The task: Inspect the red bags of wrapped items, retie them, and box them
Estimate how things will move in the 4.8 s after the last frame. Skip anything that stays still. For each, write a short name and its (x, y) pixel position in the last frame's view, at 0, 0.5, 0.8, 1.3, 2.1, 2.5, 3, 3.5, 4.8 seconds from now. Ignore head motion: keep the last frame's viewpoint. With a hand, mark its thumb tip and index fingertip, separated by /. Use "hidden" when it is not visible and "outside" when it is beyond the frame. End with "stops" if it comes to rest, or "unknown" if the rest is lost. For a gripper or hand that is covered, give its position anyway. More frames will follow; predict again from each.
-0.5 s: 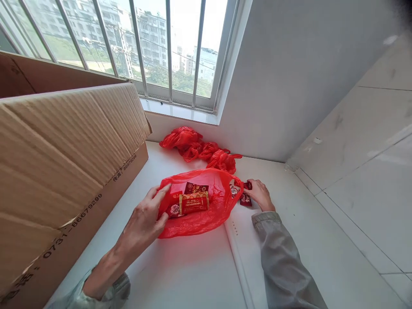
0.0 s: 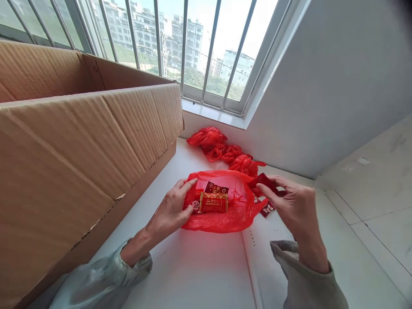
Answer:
red plastic bag of wrapped snacks: (219, 203) (217, 204) (220, 204) (241, 204) (216, 198) (219, 187) (217, 205) (226, 215) (221, 222)
small dark red snack packet: (263, 184) (210, 213) hidden hidden hidden hidden hidden hidden hidden
left hand: (189, 202)/(199, 181) (194, 202)/(202, 190) (191, 193)/(194, 175) (194, 138)/(191, 125) (214, 174)/(209, 164) (209, 145)/(206, 156) (244, 223)/(241, 213) unknown
right hand: (260, 184)/(259, 181) (245, 189)/(247, 175) (268, 188)/(264, 182) (313, 176)/(326, 158) (262, 186)/(258, 168) (267, 173)/(264, 176) (230, 205)/(227, 190) (248, 176)/(240, 174) (241, 181)/(227, 176)

